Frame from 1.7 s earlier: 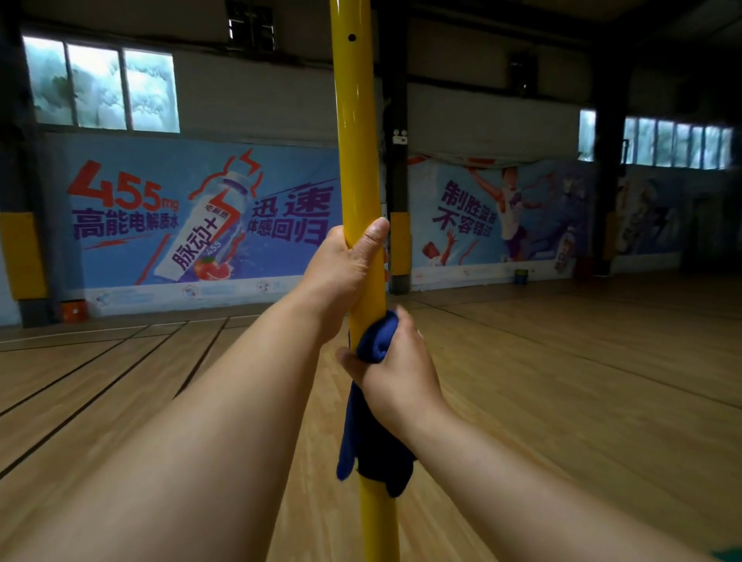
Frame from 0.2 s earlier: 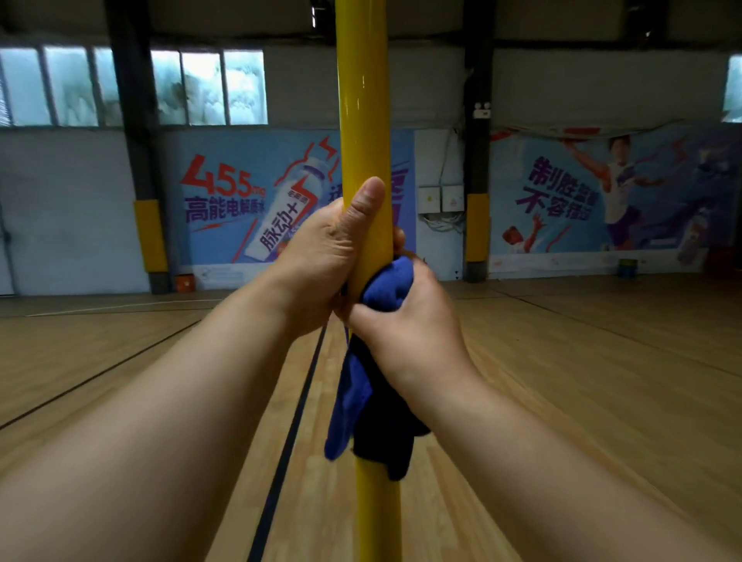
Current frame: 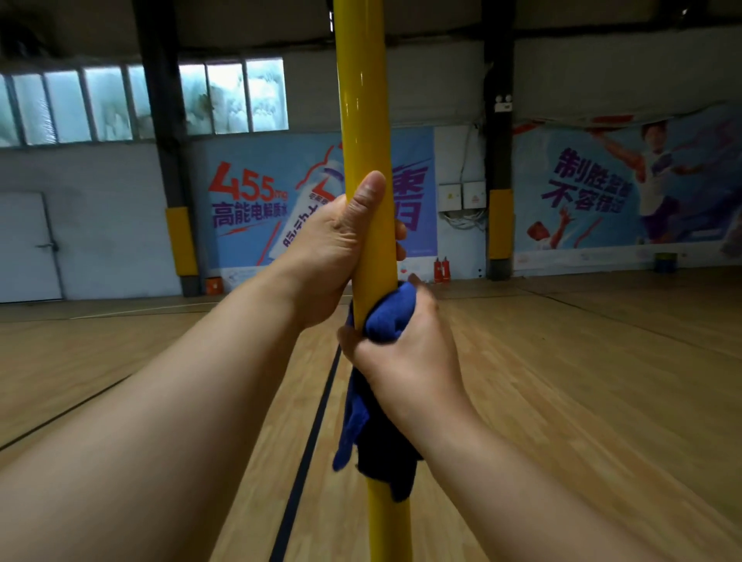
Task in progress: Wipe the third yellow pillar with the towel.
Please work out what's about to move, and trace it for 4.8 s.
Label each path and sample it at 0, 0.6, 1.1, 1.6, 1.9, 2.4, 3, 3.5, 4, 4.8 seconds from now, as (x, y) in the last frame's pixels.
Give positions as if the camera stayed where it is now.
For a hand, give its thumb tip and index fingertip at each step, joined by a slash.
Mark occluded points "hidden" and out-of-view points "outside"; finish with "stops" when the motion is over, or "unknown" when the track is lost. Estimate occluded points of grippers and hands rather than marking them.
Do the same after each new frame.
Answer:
blue towel: (373, 406) (371, 431) (370, 444) (372, 424) (370, 404) (374, 495) (373, 455) (369, 529) (370, 476) (367, 509)
left hand: (378, 178)/(395, 213) (379, 179)/(393, 213) (377, 180)/(394, 212) (376, 181)/(394, 212) (375, 180)/(393, 210) (411, 264)/(397, 258) (406, 271)/(395, 264) (397, 265)/(389, 260) (397, 266)/(392, 266) (398, 266)/(393, 268)
right hand: (336, 329)/(389, 279) (331, 347)/(400, 286) (335, 363)/(397, 300) (332, 345)/(401, 282) (340, 329)/(400, 260) (347, 417)/(417, 348) (341, 382)/(402, 313) (343, 448)/(420, 374) (341, 394)/(412, 320) (341, 425)/(420, 347)

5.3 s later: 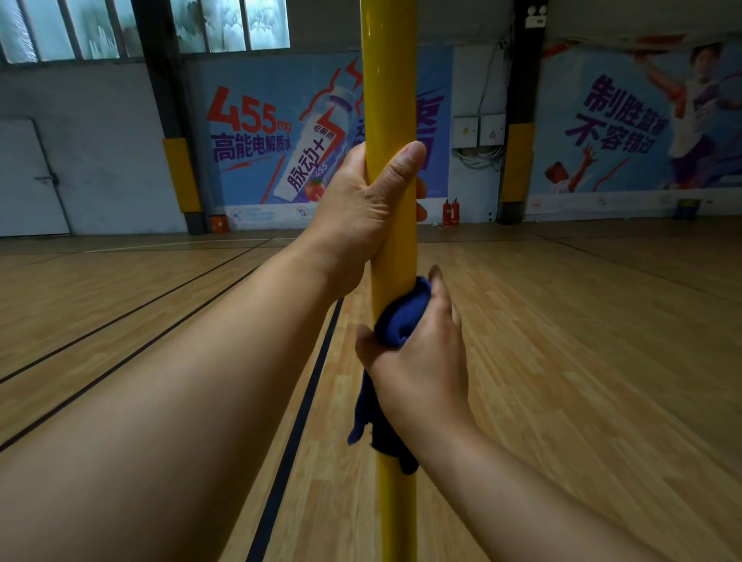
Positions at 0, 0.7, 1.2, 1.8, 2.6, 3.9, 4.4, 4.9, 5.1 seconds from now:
blue towel: (373, 403) (379, 435) (377, 459) (381, 414) (379, 455) (380, 508) (377, 471) (402, 448) (400, 412)
left hand: (416, 146)/(411, 152) (434, 241)/(411, 227) (434, 248)/(410, 230) (435, 246)/(412, 230) (434, 244)/(409, 223) (438, 321)/(417, 305) stops
right hand: (354, 329)/(435, 257) (358, 364)/(432, 297) (358, 388)/(433, 322) (355, 342)/(423, 278) (359, 383)/(434, 319) (362, 438)/(431, 378) (362, 407)/(421, 343) (363, 448)/(434, 383) (361, 415)/(436, 348)

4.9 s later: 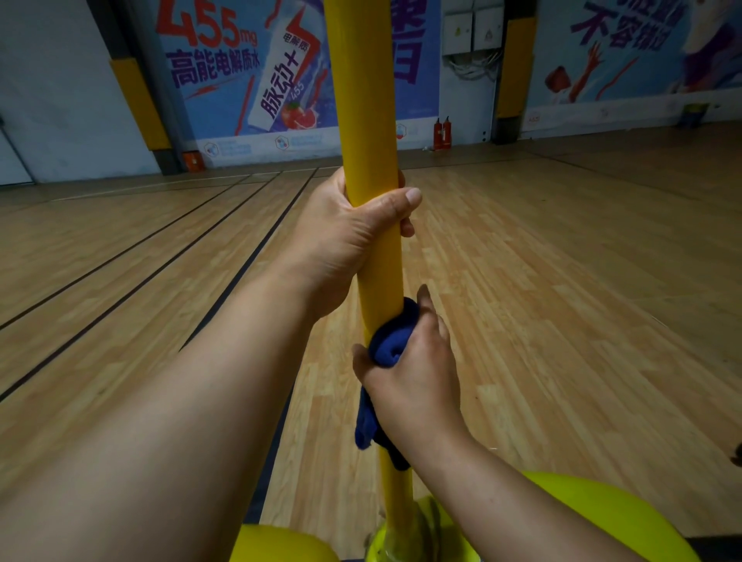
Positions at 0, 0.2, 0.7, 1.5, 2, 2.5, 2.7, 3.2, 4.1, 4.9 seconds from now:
blue towel: (390, 343) (386, 307) (387, 325) (384, 302) (393, 379) (390, 340) (389, 370) (387, 340) (386, 351) (388, 398)
left hand: (421, 194)/(398, 180) (419, 195)/(398, 180) (419, 196)/(397, 181) (419, 196)/(397, 181) (423, 260)/(399, 248) (420, 262)/(399, 252) (420, 262)/(398, 248) (420, 261)/(398, 252) (418, 261)/(396, 249) (425, 299)/(395, 279)
right hand: (348, 345)/(421, 277) (344, 312)/(422, 238) (347, 332)/(425, 255) (345, 311)/(421, 231) (358, 381)/(422, 316) (350, 351)/(420, 273) (353, 367)/(415, 300) (352, 350)/(402, 275) (351, 365)/(426, 281) (355, 396)/(422, 330)

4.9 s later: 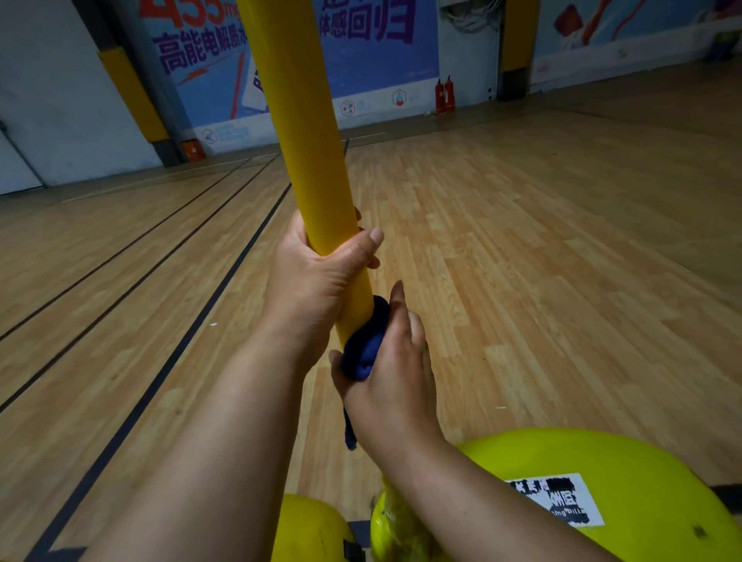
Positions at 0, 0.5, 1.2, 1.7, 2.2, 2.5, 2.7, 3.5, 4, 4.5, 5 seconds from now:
blue towel: (362, 351) (368, 356) (370, 345) (376, 384) (371, 365) (375, 391) (374, 381) (380, 401) (381, 397) (389, 424) (381, 415)
left hand: (385, 230)/(354, 214) (387, 250)/(357, 234) (383, 251)/(353, 230) (384, 249)/(349, 223) (383, 250)/(351, 229) (382, 251)/(347, 225) (382, 254)/(348, 228) (381, 254)/(349, 226) (393, 300)/(368, 274) (393, 307)/(364, 269) (394, 307)/(365, 270)
right hand: (327, 352)/(396, 275) (332, 358)/(394, 284) (328, 350)/(385, 264) (340, 390)/(394, 321) (332, 372)/(394, 296) (340, 393)/(396, 324) (337, 383)/(398, 310) (345, 402)/(396, 337) (347, 397)/(403, 324) (359, 424)/(406, 357) (353, 414)/(403, 349)

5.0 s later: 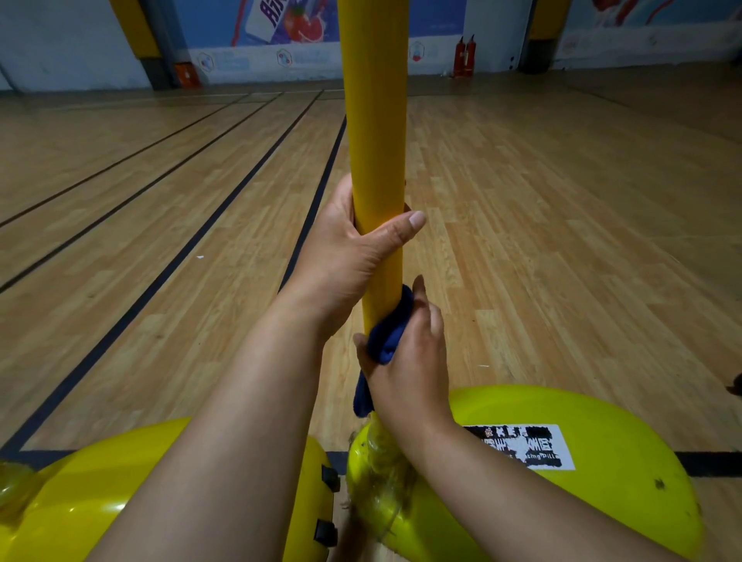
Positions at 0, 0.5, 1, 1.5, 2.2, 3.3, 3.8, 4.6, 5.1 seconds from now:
blue towel: (384, 341) (387, 339) (384, 332) (390, 363) (389, 378) (389, 389) (390, 356) (391, 393) (389, 413)
left hand: (426, 213)/(394, 176) (426, 211)/(393, 173) (425, 210)/(396, 176) (428, 233)/(400, 202) (424, 258)/(398, 227) (428, 255)/(399, 220) (425, 266)/(400, 235) (420, 318)/(403, 302) (418, 317)/(399, 297)
right hand: (355, 337)/(414, 278) (358, 333)/(414, 278) (353, 324)/(414, 268) (360, 355)/(412, 300) (363, 370)/(411, 317) (366, 383)/(407, 333) (366, 344)/(419, 293) (373, 385)/(408, 335) (374, 417)/(404, 361)

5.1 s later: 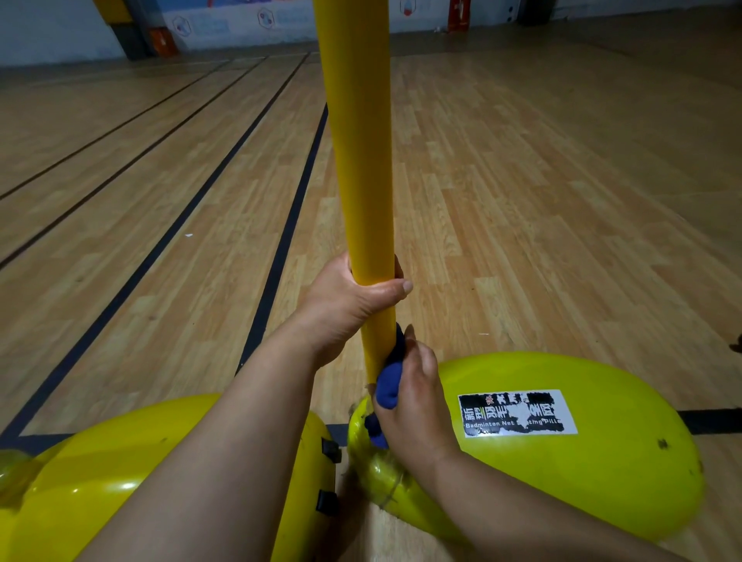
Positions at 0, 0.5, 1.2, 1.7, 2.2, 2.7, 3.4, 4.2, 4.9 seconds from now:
blue towel: (387, 386) (388, 364) (391, 405) (389, 375) (392, 409) (391, 393) (389, 397) (388, 435) (391, 443)
left hand: (414, 285)/(394, 264) (414, 284)/(396, 271) (414, 284)/(395, 262) (413, 286)/(395, 267) (414, 284)/(393, 262) (412, 293)/(391, 271) (409, 313)/(391, 301) stops
right hand: (372, 391)/(401, 332) (369, 354)/(409, 294) (381, 398)/(394, 347) (373, 376)/(396, 324) (386, 405)/(400, 345) (380, 395)/(406, 331) (386, 383)/(394, 334) (390, 399)/(393, 353) (390, 410)/(389, 374)

